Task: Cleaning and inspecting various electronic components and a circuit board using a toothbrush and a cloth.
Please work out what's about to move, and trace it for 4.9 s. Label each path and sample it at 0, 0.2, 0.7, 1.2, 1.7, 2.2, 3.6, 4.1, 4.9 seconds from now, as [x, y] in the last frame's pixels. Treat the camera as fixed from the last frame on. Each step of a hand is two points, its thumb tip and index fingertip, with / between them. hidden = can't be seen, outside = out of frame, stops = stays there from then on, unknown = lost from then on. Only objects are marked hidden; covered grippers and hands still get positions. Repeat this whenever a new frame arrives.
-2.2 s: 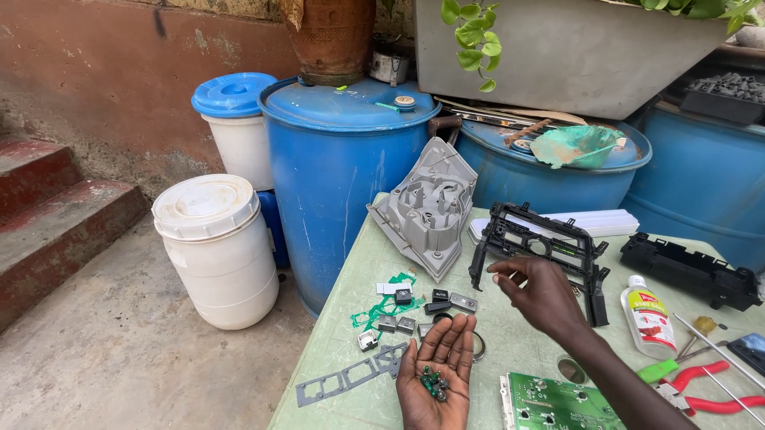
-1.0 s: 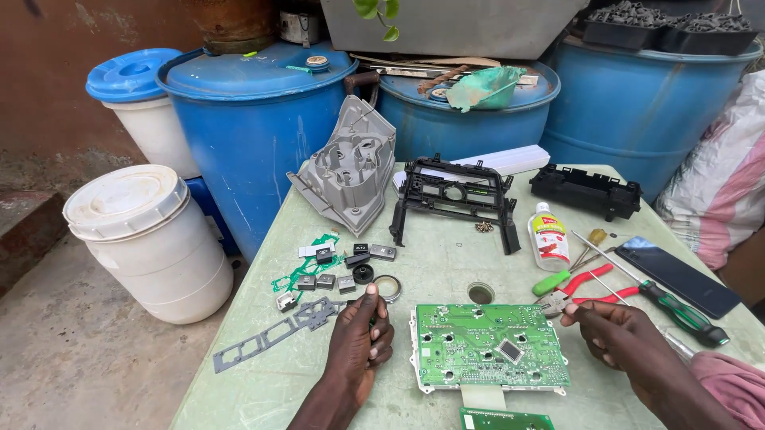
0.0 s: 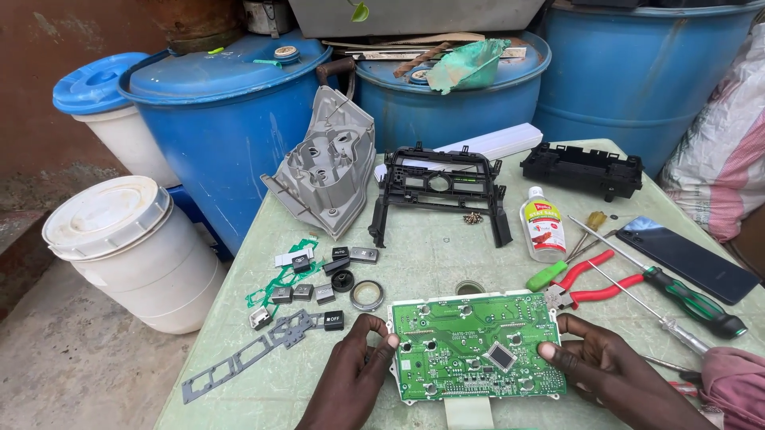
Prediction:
left hand: [396, 338]/[391, 348] [396, 337]/[392, 350] [394, 337]/[394, 349] [396, 338]/[393, 346] [396, 338]/[394, 349] [395, 341]/[393, 351] [399, 342]/[409, 354] [399, 342]/[413, 349] [402, 346]/[415, 349]
right hand: [541, 349]/[542, 315] [541, 350]/[529, 326] [539, 344]/[526, 341] [542, 341]/[525, 333] [542, 348]/[541, 336] [549, 359]/[553, 357] [535, 344]/[546, 315] [531, 343]/[544, 355] [535, 339]/[551, 320]

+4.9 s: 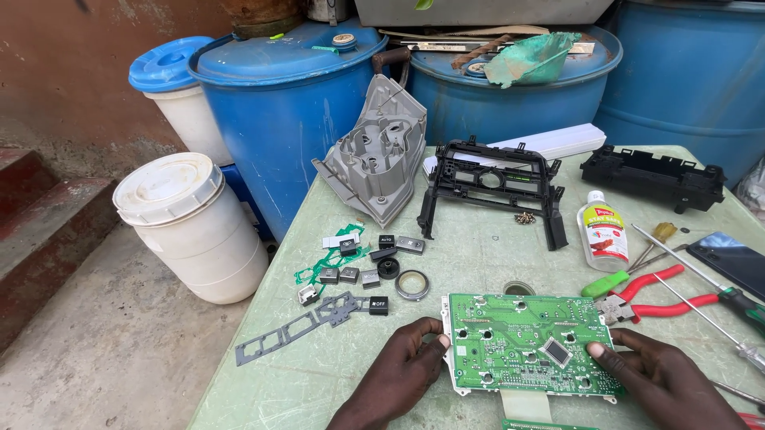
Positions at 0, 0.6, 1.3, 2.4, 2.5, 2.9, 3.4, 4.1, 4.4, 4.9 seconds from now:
green circuit board with white backing and ribbon-attached small board: [531, 345] [536, 339] [532, 344] [493, 359] stops
small green-capped bulb: hidden hidden hidden [475, 314] [474, 316] [467, 327] [459, 339] [471, 327] [468, 326] [463, 325]
left hand: [449, 337]/[462, 342] [449, 325]/[444, 348] [417, 310]/[436, 310] [376, 308]/[428, 283] [376, 308]/[428, 283] [370, 308]/[424, 281] [365, 308]/[428, 278] [363, 309]/[427, 277] [364, 309]/[426, 277] [368, 311]/[421, 281]
right hand: [590, 347]/[607, 330] [604, 340]/[587, 349] [606, 332]/[595, 345] [488, 331]/[456, 316] [484, 329]/[456, 311] [460, 315]/[451, 319] [429, 366]/[422, 363] [447, 350]/[439, 359] [438, 367]/[443, 360] [436, 342]/[432, 345]

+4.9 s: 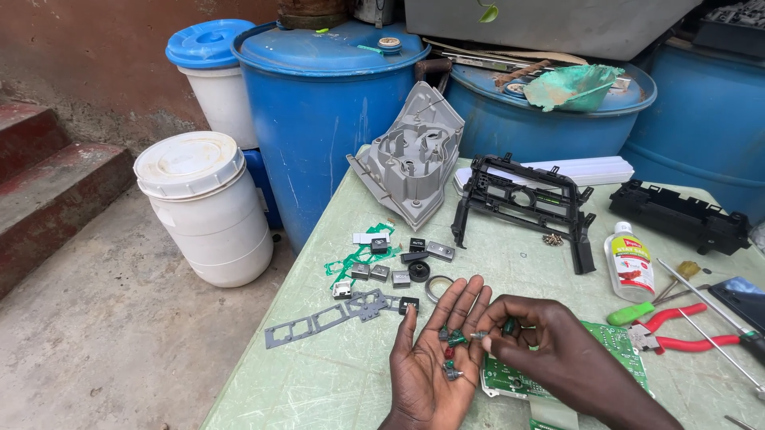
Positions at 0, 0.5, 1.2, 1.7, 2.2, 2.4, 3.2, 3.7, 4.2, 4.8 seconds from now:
green circuit board with white backing and ribbon-attached small board: [574, 358] [574, 358] [565, 366] [560, 364] [560, 365] [556, 366] [558, 362] [563, 363] [557, 361] [557, 361]
small green-capped bulb: [509, 327] [623, 361] hidden hidden hidden hidden hidden hidden [653, 380] hidden
small bulb with grey base: [478, 336] [584, 365] [617, 394] hidden hidden hidden hidden hidden hidden hidden
left hand: [413, 304]/[465, 281] [437, 304]/[448, 336] [470, 326]/[477, 348] [486, 341]/[468, 365] [490, 344]/[471, 375] [490, 345]/[475, 377] [493, 349]/[471, 381] [495, 350]/[487, 378] [437, 307]/[456, 319] [397, 301]/[461, 283]
right hand: [481, 341]/[476, 343] [590, 368]/[583, 363] [637, 403]/[614, 399] [625, 402]/[609, 395] [624, 403]/[611, 401] [623, 403]/[612, 401] [624, 409]/[617, 409] [624, 407]/[624, 411] [673, 364]/[619, 345] [481, 374]/[467, 359]

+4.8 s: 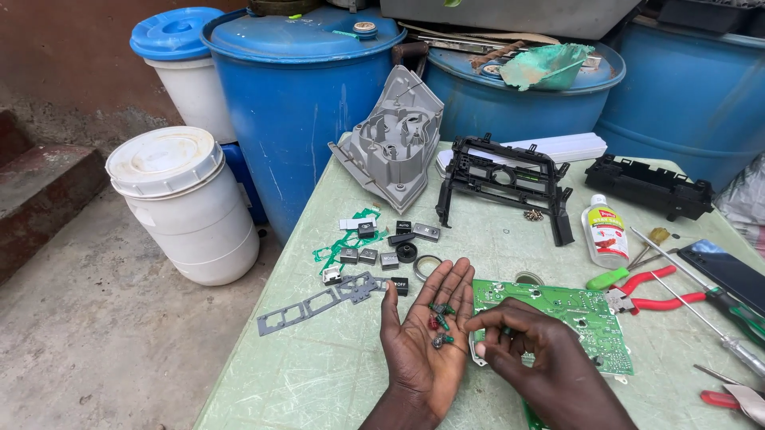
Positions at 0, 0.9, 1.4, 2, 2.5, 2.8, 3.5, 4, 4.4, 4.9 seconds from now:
small bulb with dark base: hidden [562, 330] [586, 325] [552, 335] [527, 336] [544, 321] [623, 352] [603, 351] hidden hidden
left hand: [391, 283]/[452, 262] [448, 293]/[466, 322] [491, 333]/[455, 362] [493, 317]/[479, 348] [494, 317]/[487, 348] [495, 318]/[490, 347] [495, 320]/[479, 351] stops
right hand: [475, 347]/[462, 334] [571, 326]/[563, 316] [594, 327]/[579, 311] [558, 339]/[544, 326] [530, 342]/[516, 337] [544, 326]/[543, 321] [627, 341]/[623, 357] [602, 347]/[623, 364] [608, 354]/[626, 369] [611, 349]/[625, 367]

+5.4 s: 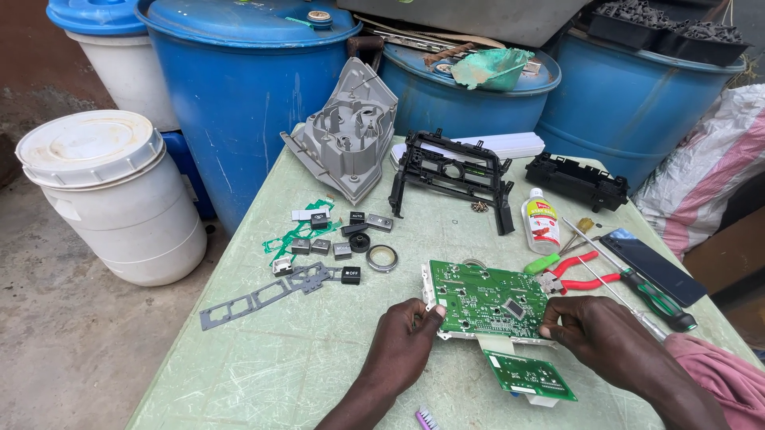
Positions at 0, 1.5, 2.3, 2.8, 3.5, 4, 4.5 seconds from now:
small bulb with dark base: hidden hidden hidden hidden [545, 299] [492, 309] [479, 319]
right hand: [541, 330]/[559, 341] [537, 333]/[546, 343] [549, 310]/[522, 275] [551, 317]/[525, 275] [552, 290]/[531, 289] [502, 307]/[479, 298] [480, 316]/[474, 317]

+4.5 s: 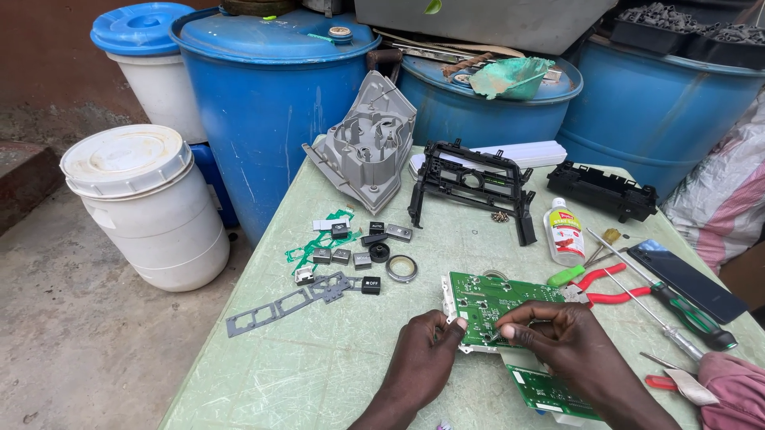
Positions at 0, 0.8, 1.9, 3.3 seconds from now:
right hand: [500, 330]/[494, 331] [485, 333]/[484, 344] [485, 338]/[476, 340] [484, 343]/[490, 347]

